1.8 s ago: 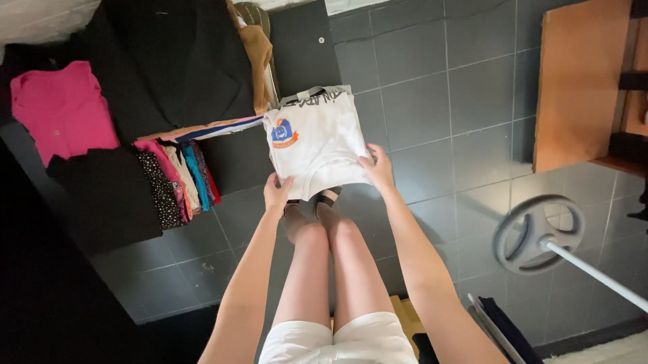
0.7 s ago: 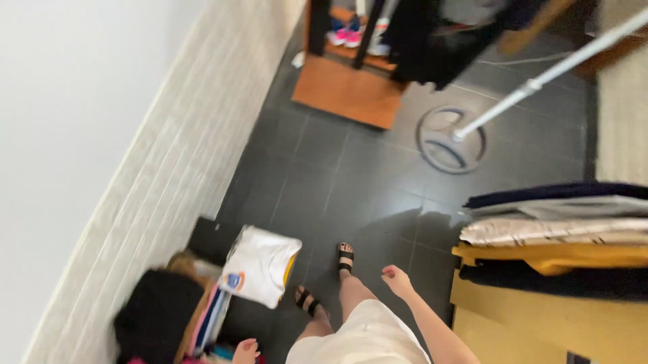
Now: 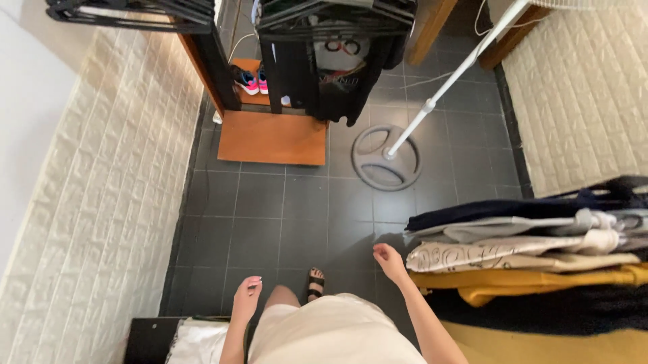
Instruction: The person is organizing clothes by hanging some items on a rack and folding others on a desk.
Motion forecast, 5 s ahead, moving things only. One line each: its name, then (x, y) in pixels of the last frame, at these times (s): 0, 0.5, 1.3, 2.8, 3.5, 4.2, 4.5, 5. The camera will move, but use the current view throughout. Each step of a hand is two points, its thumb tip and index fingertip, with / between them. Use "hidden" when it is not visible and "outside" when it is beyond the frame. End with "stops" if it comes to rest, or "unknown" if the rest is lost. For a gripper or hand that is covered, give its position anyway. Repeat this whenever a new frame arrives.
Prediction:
charcoal T-shirt: (339, 81) (339, 81) (339, 81) (333, 82) (320, 78) (257, 83) (240, 84) (249, 83)
left hand: (260, 282)/(261, 278) (252, 159)/(252, 156) outside outside outside outside outside outside
right hand: (374, 252)/(372, 249) (384, 119)/(383, 114) outside outside outside outside outside outside

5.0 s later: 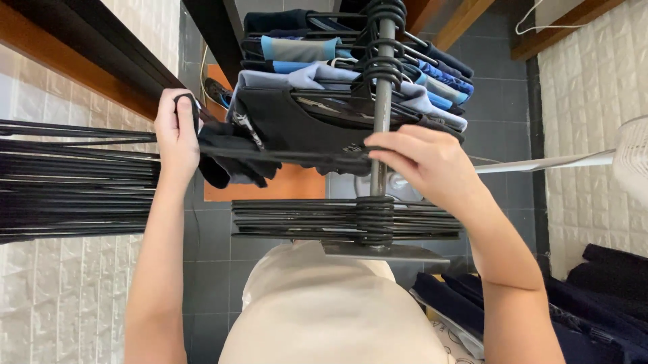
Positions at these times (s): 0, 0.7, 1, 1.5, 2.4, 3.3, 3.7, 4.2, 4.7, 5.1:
charcoal T-shirt: (231, 160) (262, 180) (269, 178) (228, 193) (202, 173) hidden hidden hidden (227, 195) (217, 189)
black T-shirt with patterned print: (309, 129) (333, 143) (326, 148) (298, 149) (206, 141) (267, 152) (271, 163) (252, 158) (245, 158) (239, 166)
brown T-shirt with white lettering: hidden hidden hidden hidden (325, 138) (327, 136) (332, 145) (314, 147) (298, 148) (294, 147)
black plastic hanger: (314, 156) (355, 180) stops
black plastic hanger: (339, 99) (342, 104) (341, 118) (323, 120) (297, 85) (354, 166) stops
black plastic hanger: hidden hidden hidden hidden (323, 101) (341, 101) (345, 114) (336, 124) (326, 126) (318, 117)
left hand: (181, 96)/(197, 100) (301, 108)/(302, 92) (289, 125)/(291, 109) (249, 124)/(247, 121) (144, 115)/(167, 108) (290, 111)/(292, 96) (296, 119)/(298, 113) (260, 106)/(272, 106) (239, 104)/(250, 101) (199, 103)/(209, 97)
right hand: (375, 148)/(365, 140) (388, 95)/(390, 83) (384, 99)/(376, 87) (385, 95)/(382, 89) (435, 95)/(423, 105) (385, 87)/(386, 74) (387, 93)/(378, 85) (385, 97)/(379, 88) (365, 106)/(355, 106) (386, 94)/(372, 92)

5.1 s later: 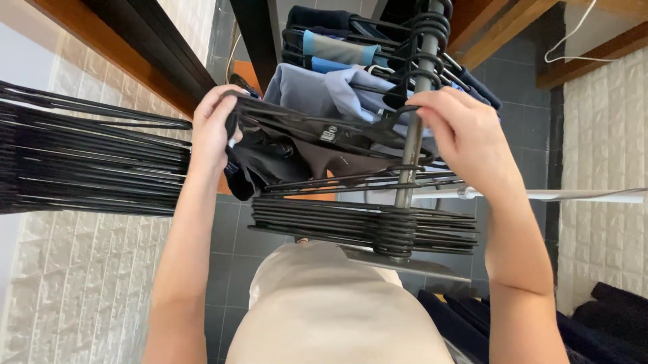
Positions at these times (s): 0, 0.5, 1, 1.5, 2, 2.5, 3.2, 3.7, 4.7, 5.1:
charcoal T-shirt: (240, 182) (246, 195) (249, 201) (244, 200) (239, 199) (234, 198) (241, 174) (255, 187) hidden hidden
black T-shirt with patterned print: (268, 162) (266, 171) (283, 181) (273, 182) (264, 182) (255, 182) (260, 162) (283, 166) hidden hidden
brown T-shirt with white lettering: (322, 150) (306, 149) (314, 158) (325, 152) (324, 154) (270, 153) (260, 121) (292, 140) (308, 150) (294, 154)
light blue polo shirt: (329, 96) (329, 96) (329, 96) (329, 96) (329, 96) (329, 96) (329, 96) (329, 96) (338, 125) (327, 133)
black plastic hanger: (349, 123) (368, 80) (365, 91) (352, 69) (341, 83) (378, 132) (384, 169) (384, 169) hidden hidden
black plastic hanger: hidden (394, 101) (394, 101) (394, 101) (394, 101) (394, 101) (394, 101) (394, 96) (355, 112) (347, 120)
left hand: (235, 97)/(245, 92) (259, 112)/(271, 112) (297, 146)/(302, 136) (326, 132)/(315, 121) (319, 134)/(331, 126) (248, 127)/(247, 132) (233, 95)/(228, 117) (299, 122)/(297, 108) (317, 115)/(278, 97) (293, 115)/(274, 113)
right hand: (422, 108)/(408, 105) (464, 101)/(455, 98) (478, 111)/(465, 103) (459, 113)/(446, 102) (425, 107)/(425, 104) (436, 128)/(428, 122) (439, 95)/(446, 67) (426, 73)/(415, 70) (370, 106)/(370, 106) (373, 118)/(372, 114)

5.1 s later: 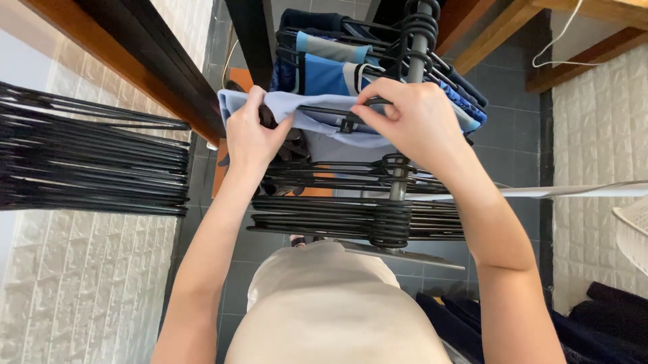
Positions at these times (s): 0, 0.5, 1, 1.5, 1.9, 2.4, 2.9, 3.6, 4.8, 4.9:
charcoal T-shirt: hidden (234, 195) (226, 200) (235, 202) (228, 214) (216, 234) (228, 255) (236, 343) hidden hidden
black T-shirt with patterned print: hidden (250, 174) (242, 183) (246, 187) (240, 200) (232, 219) (239, 240) (239, 327) hidden hidden
brown T-shirt with white lettering: (289, 150) (266, 158) (256, 165) (259, 169) (247, 182) (237, 200) (239, 222) (238, 316) outside outside
light blue polo shirt: (319, 121) (309, 127) (308, 133) (292, 136) (256, 140) (233, 158) (237, 181) (201, 314) outside outside
black plastic hanger: (339, 113) (330, 116) (329, 122) (400, 54) (347, 99) (359, 141) (362, 158) hidden hidden hidden
left hand: (287, 112)/(269, 109) (223, 108)/(229, 95) (229, 112)/(226, 124) (248, 121)/(237, 140) (226, 144)/(226, 159) (201, 171)/(205, 180) (216, 199)/(220, 208) (205, 316)/(210, 337) outside outside
right hand: (364, 111)/(363, 107) (378, 113)/(376, 110) (385, 112)/(387, 108) (511, 45)/(494, 49) (430, 89)/(415, 93) (394, 132)/(389, 129) (410, 178)/(407, 171) (466, 266)/(452, 286) outside outside

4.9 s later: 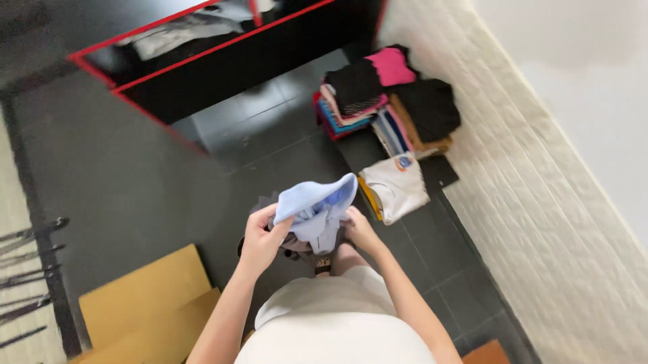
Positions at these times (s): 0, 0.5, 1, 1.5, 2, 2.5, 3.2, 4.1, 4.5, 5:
charcoal T-shirt: hidden (223, 166) (174, 97) (105, 14) outside outside outside outside outside outside
black T-shirt with patterned print: hidden (251, 165) (195, 104) (130, 32) (119, 1) outside outside outside outside outside
brown T-shirt with white lettering: (294, 244) (261, 165) (217, 108) (147, 54) (132, 30) (126, 7) (136, 33) outside outside outside
light blue polo shirt: (317, 209) (233, 97) outside outside outside outside outside stops
left hand: (289, 220)/(296, 215) (219, 110)/(218, 127) (135, 60)/(143, 73) outside outside outside outside outside outside outside
right hand: (343, 223)/(336, 218) (290, 156)/(282, 148) (271, 25)/(258, 22) outside outside outside outside outside outside (140, 14)/outside

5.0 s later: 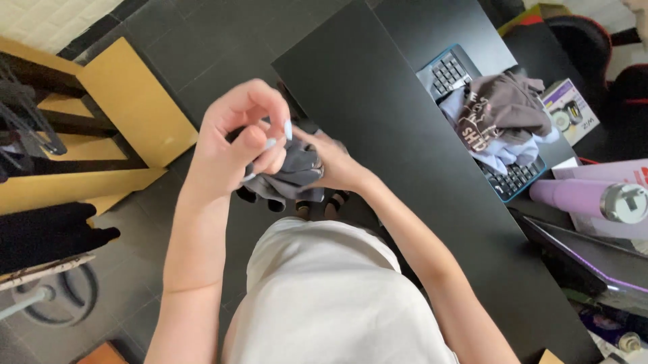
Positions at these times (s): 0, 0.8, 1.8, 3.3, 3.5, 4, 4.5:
charcoal T-shirt: (265, 196) (247, 175) (246, 150) (393, 103) (391, 102) (403, 92) (395, 120)
black T-shirt with patterned print: (289, 167) (295, 131) (626, 127) (517, 131) stops
smartphone: hidden hidden hidden (386, 38) (386, 38) (372, 39) (376, 36)
left hand: (264, 127)/(285, 121) (242, 125)/(249, 100) (239, 164)/(229, 140) (392, 145)/(392, 102) (392, 139)/(397, 111) (400, 114)/(398, 107) (382, 142)/(394, 133)
right hand: (294, 190)/(286, 123) (283, 145)/(325, 87) outside (451, 126)/(450, 118) (442, 66)/(443, 57) (375, 67)/(382, 13) (367, 63)/(390, 14)

